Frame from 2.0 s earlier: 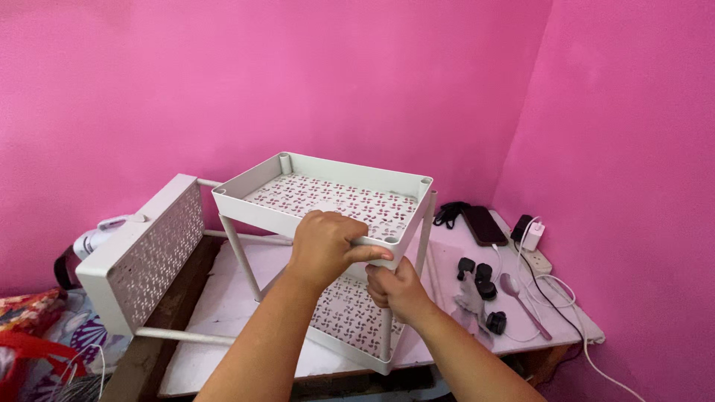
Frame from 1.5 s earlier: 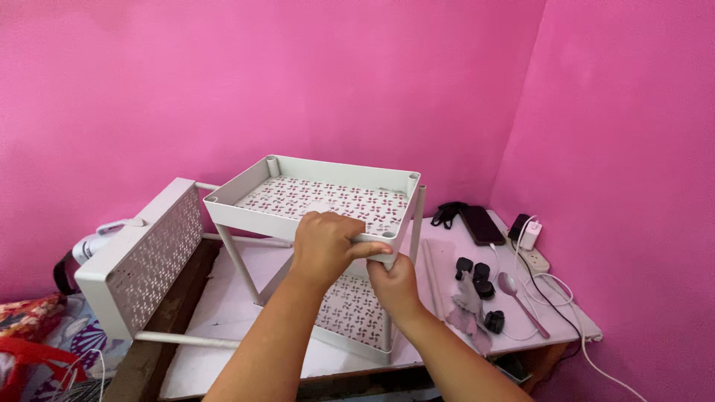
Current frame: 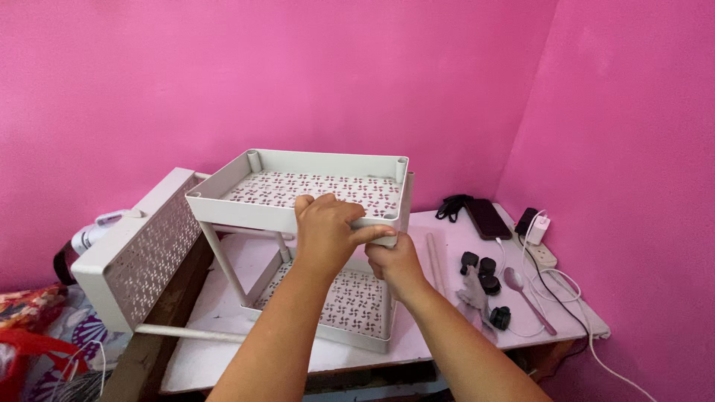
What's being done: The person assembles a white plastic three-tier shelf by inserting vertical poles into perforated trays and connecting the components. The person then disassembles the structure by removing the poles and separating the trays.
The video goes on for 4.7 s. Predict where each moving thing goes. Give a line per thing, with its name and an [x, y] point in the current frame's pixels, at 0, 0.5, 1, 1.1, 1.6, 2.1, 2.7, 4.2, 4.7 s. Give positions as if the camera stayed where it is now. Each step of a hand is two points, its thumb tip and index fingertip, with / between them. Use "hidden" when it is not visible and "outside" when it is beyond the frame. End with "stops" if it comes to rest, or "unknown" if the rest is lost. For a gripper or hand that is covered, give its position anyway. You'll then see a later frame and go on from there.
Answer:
white perforated tray without poles: [307, 192] [304, 183] [292, 241] [295, 254] [291, 297] [309, 317] [326, 315] [312, 326] [312, 326]
white tray with four upright poles: [335, 299] [348, 283] [399, 281] [407, 275] [405, 266] [368, 283] stops
white perforated tray with side hooks: [145, 248] [145, 248] [145, 248] [145, 248] [145, 248] [145, 248] [145, 248] [126, 255] [143, 316]
white plastic pole: [190, 333] [190, 333] [190, 333] [190, 333] [190, 333] [190, 333] [190, 333] [204, 327] [259, 354]
white plastic pole: [246, 231] [246, 231] [246, 231] [246, 231] [246, 231] [246, 231] [246, 231] [214, 283] [213, 239]
left hand: [391, 231]/[355, 226] [395, 227]/[356, 224] [373, 317]/[329, 307] [373, 335]/[329, 322] [363, 391]/[321, 372] [355, 398]/[325, 373] [330, 401]/[314, 370] [260, 304]/[258, 302] [210, 369]/[163, 396]
right hand: [371, 251]/[372, 251] [363, 242]/[365, 246] [389, 297]/[388, 285] [393, 312]/[392, 296] [392, 316]/[393, 300] [412, 302]/[405, 301] [400, 326]/[404, 316] [308, 337]/[307, 314] [320, 308]/[324, 295]

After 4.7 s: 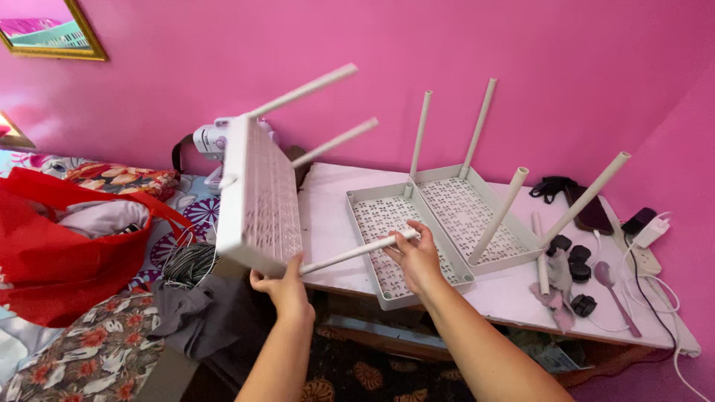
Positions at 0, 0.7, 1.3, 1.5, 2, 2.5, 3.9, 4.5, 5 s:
white perforated tray with side hooks: [261, 199] [302, 219] [323, 220] [321, 221] [321, 226] [328, 227] [321, 228] [321, 226] [326, 223]
white plastic pole: [357, 251] [363, 227] [371, 225] [372, 224] [364, 220] [364, 225] [357, 227] [346, 180] [464, 237]
white plastic pole: [334, 143] [347, 127] [358, 123] [365, 130] [360, 136] [369, 127] stops
left hand: [301, 258]/[261, 269] [317, 266]/[319, 272] [336, 267]/[344, 286] [338, 271]/[330, 298] [354, 279]/[344, 239] [367, 287]/[357, 254] [355, 276]/[357, 248] [362, 279]/[357, 251] [392, 256]/[386, 236]
right hand: [401, 234]/[405, 224] [348, 225]/[346, 240] [356, 227]/[361, 244] [356, 227]/[360, 243] [341, 241]/[347, 251] [349, 246]/[360, 255] [332, 256]/[350, 246] [347, 227]/[350, 229] [474, 281]/[473, 274]

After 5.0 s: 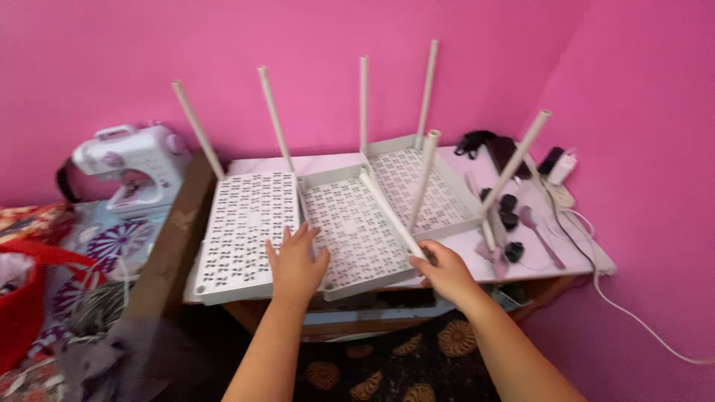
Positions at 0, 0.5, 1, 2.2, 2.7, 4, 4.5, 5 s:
white perforated tray with side hooks: [251, 232] [252, 229] [252, 229] [252, 229] [252, 229] [247, 244] [236, 244] [244, 270]
white plastic pole: [393, 219] [527, 221] [490, 208] [489, 204] [491, 211] [475, 240] stops
white plastic pole: [276, 119] [276, 119] [276, 119] [276, 119] [276, 119] [284, 138] [275, 118] [331, 116]
left hand: [327, 253]/[318, 233] [461, 271]/[461, 260] [472, 275]/[469, 253] [466, 272]/[464, 255] [391, 254]/[395, 249] [222, 288]/[207, 283] [168, 302]/[184, 282] [138, 314]/[170, 291]
right hand: [411, 259]/[410, 252] [502, 260]/[511, 245] [487, 242]/[493, 222] [491, 228]/[495, 217] [488, 241]/[499, 232] [294, 303]/[283, 283] [322, 246]/[333, 223] [330, 203]/[347, 170]

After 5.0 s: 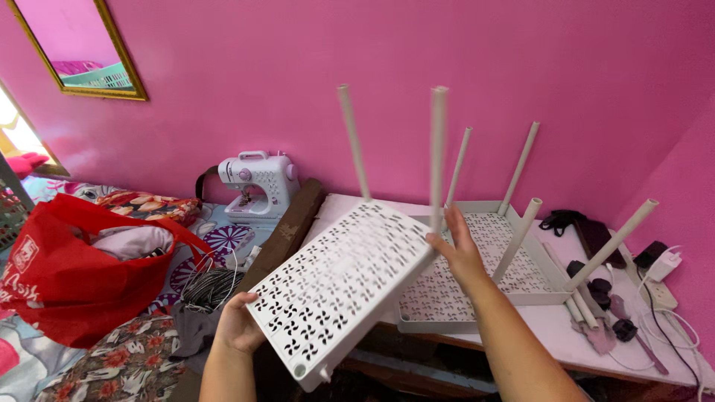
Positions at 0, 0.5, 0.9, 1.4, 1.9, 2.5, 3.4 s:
white perforated tray with side hooks: [341, 281] [357, 260] [375, 254] [362, 256] [363, 251] [373, 245] [389, 247]
white plastic pole: [438, 160] [493, 164] [411, 216] [427, 230] [417, 226] [484, 273] [566, 262]
left hand: [254, 297]/[277, 285] [252, 265]/[268, 267] [332, 271]/[316, 273] [384, 312]/[366, 260] [411, 309]/[408, 291] [450, 295]/[445, 272] [540, 330]/[537, 312]
right hand: [430, 237]/[449, 211] [452, 235]/[449, 254] [387, 278]/[396, 287] [399, 271]/[401, 268] [395, 253]/[400, 273] [498, 313]/[494, 306] [589, 299]/[598, 285]

